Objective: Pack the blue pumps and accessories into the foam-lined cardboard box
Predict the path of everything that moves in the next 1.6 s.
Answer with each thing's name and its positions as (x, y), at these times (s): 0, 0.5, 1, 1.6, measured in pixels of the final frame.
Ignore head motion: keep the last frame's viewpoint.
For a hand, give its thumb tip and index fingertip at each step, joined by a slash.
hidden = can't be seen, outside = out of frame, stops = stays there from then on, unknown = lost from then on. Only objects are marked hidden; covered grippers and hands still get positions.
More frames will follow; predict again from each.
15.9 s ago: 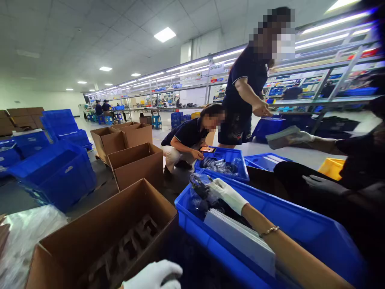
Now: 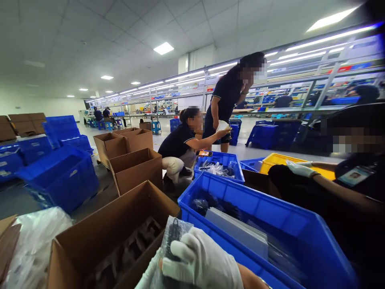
bunch of flat dark parts in bubble-wrap sleeves: (171, 250) (150, 247) (149, 245) (153, 249)
right hand: (170, 267)/(159, 262) (158, 234)/(161, 224) (155, 234)/(160, 213) (155, 234)/(156, 223)

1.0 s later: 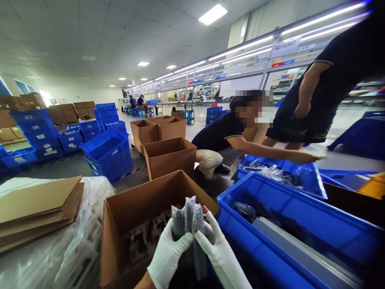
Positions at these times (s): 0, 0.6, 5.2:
left hand: (193, 232)/(189, 213) (180, 221)/(181, 211) (272, 245)/(278, 239)
right hand: (197, 227)/(199, 206) (199, 227)/(196, 215) (301, 259)/(286, 248)

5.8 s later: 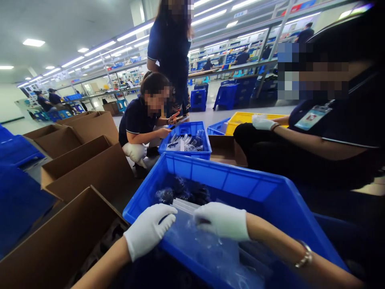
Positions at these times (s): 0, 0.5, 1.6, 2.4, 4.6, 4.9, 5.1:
small clear accessory bags: hidden (190, 216) (190, 198) (181, 205) hidden hidden hidden
left hand: (175, 216)/(178, 213) (187, 217)/(183, 218) (181, 215)/(178, 205) (178, 205)/(178, 205) unknown
right hand: (199, 227)/(197, 229) (192, 198)/(193, 204) (198, 185)/(199, 189) (193, 191)/(195, 198) unknown

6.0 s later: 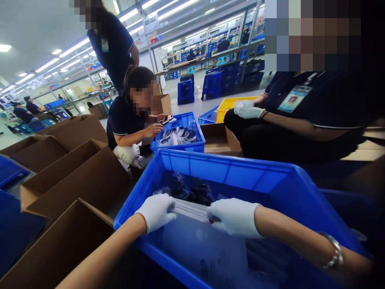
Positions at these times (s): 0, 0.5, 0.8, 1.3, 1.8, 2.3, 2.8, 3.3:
bunch of white Reef Pump manuals: (203, 241) (205, 242) (205, 237) (193, 182) outside outside outside outside
left hand: (174, 215)/(172, 210) (173, 218)/(172, 210) (172, 207)/(172, 201) (137, 235)/(139, 205) unknown
right hand: (218, 225)/(213, 227) (212, 228)/(213, 225) (207, 222)/(208, 223) (204, 197)/(213, 203) unknown

